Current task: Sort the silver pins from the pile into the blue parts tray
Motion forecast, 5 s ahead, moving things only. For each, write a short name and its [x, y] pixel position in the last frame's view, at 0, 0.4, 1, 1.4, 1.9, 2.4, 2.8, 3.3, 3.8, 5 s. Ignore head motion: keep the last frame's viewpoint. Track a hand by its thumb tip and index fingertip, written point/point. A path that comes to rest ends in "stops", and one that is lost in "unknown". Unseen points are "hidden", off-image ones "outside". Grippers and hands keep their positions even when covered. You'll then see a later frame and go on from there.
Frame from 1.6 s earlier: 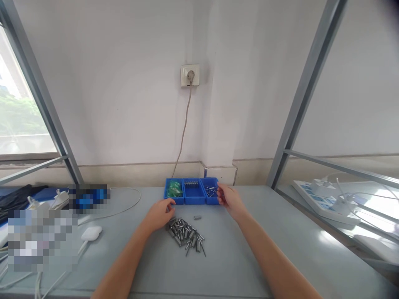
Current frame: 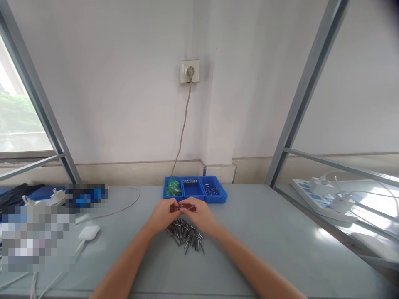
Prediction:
thick silver pin: [180, 207] [185, 198] hidden hidden hidden hidden hidden hidden hidden hidden
right hand: [182, 209]/[178, 207] [186, 198]/[183, 196] [191, 190]/[187, 188] [190, 188]/[187, 188] [190, 186]/[188, 186] [189, 186]/[189, 186] [189, 186]/[189, 185] [188, 183]/[188, 184] [190, 220]/[187, 222] [207, 182]/[206, 189]

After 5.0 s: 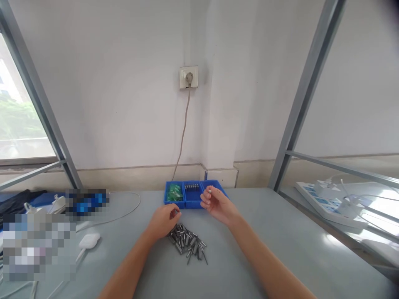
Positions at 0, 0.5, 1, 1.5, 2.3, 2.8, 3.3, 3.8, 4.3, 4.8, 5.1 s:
thin silver pin: [204, 189] [219, 186] hidden hidden hidden hidden hidden hidden hidden hidden hidden
thick silver pin: hidden hidden hidden [178, 220] [182, 209] [192, 196] [193, 189] hidden hidden hidden hidden
left hand: [179, 213]/[179, 215] [179, 213]/[179, 215] [171, 215]/[175, 215] [171, 223]/[176, 219] [181, 215]/[183, 211] [176, 208]/[177, 203] [173, 206]/[174, 205] [174, 207]/[176, 206] stops
right hand: [208, 187]/[207, 194] [218, 184]/[222, 193] [187, 225]/[183, 224] [183, 222]/[179, 222] [181, 210]/[180, 213] [192, 196]/[193, 196] [194, 192]/[193, 193] [193, 194]/[193, 193] [193, 192]/[194, 192] stops

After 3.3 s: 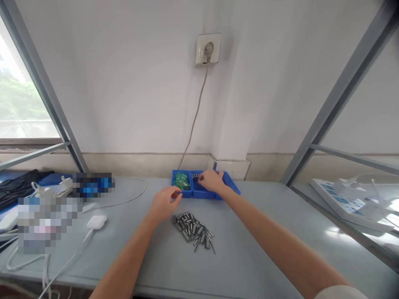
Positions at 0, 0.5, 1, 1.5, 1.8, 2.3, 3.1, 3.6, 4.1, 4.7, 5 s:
thin silver pin: hidden hidden hidden hidden hidden hidden hidden [183, 198] [188, 196] [183, 193] [192, 195]
left hand: [180, 194]/[181, 193] [182, 196]/[183, 195] [182, 197]/[184, 196] [183, 198]/[184, 197] [183, 198]/[185, 197] [182, 199]/[184, 198] [176, 206]/[178, 204] [182, 201]/[183, 205] [186, 198]/[184, 205] [185, 197]/[183, 206] [184, 195]/[179, 206]
right hand: [201, 181]/[199, 182] [199, 183]/[199, 182] [199, 181]/[200, 181] [199, 180]/[199, 180] [199, 180]/[199, 181] [196, 173]/[197, 175] [187, 212]/[183, 217] [185, 200]/[182, 199] [188, 193]/[190, 193] [188, 202]/[181, 195] [194, 195]/[191, 192]

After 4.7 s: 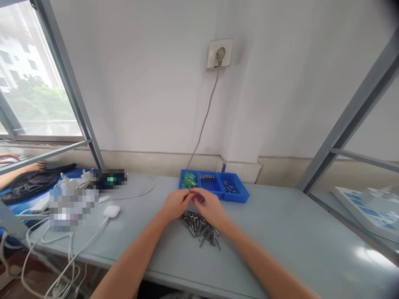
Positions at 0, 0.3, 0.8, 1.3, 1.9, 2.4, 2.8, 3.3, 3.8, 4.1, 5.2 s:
thin silver pin: [191, 191] [200, 192] [235, 177] hidden hidden hidden hidden hidden hidden hidden hidden
thick silver pin: hidden hidden hidden [179, 207] [188, 198] [195, 194] [203, 178] [205, 177] hidden hidden hidden
left hand: [193, 194]/[191, 203] [192, 192]/[186, 202] [190, 194]/[183, 202] [181, 219]/[181, 210] [186, 203]/[188, 198] [192, 200]/[194, 189] [187, 192]/[189, 190] [187, 193]/[189, 192] [188, 194]/[190, 193] [188, 195]/[190, 193] [186, 210]/[188, 210]
right hand: [195, 199]/[188, 192] [202, 192]/[198, 190] [234, 173]/[239, 185] [222, 181]/[221, 184] [192, 199]/[190, 199] [195, 196]/[192, 194] [206, 179]/[202, 178] [210, 180]/[206, 180] [210, 179]/[207, 180] [210, 179]/[207, 180] [194, 214]/[189, 215]

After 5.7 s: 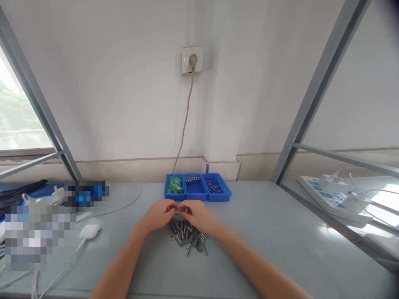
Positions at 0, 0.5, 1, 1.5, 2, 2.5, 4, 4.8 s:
thin silver pin: [177, 209] [177, 207] [201, 187] [220, 183] hidden hidden hidden hidden
thick silver pin: hidden hidden hidden hidden hidden [180, 214] [194, 180] [194, 179]
left hand: [174, 209]/[177, 214] [176, 213]/[176, 219] [176, 199]/[178, 207] [178, 204]/[177, 207] [174, 219]/[178, 218] [177, 213]/[178, 217] [177, 207]/[179, 205] [177, 208]/[179, 206]
right hand: [182, 213]/[176, 213] [180, 211]/[178, 208] [202, 184]/[202, 192] [219, 177]/[221, 186] [184, 217]/[182, 220] [181, 216]/[179, 217] [197, 183]/[194, 182] [197, 182]/[195, 182]

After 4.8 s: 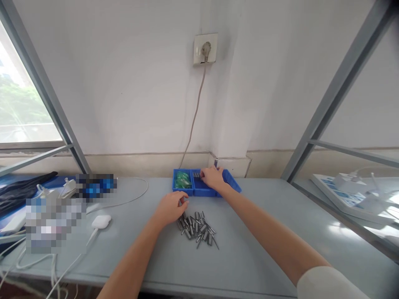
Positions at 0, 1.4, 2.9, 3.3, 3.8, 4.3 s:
thin silver pin: hidden hidden [193, 198] [191, 197] [201, 192] [229, 180]
right hand: [205, 177]/[203, 178] [200, 180]/[198, 181] [193, 196]/[193, 196] [194, 199]/[191, 196] [205, 189]/[203, 185] [229, 177]/[239, 187]

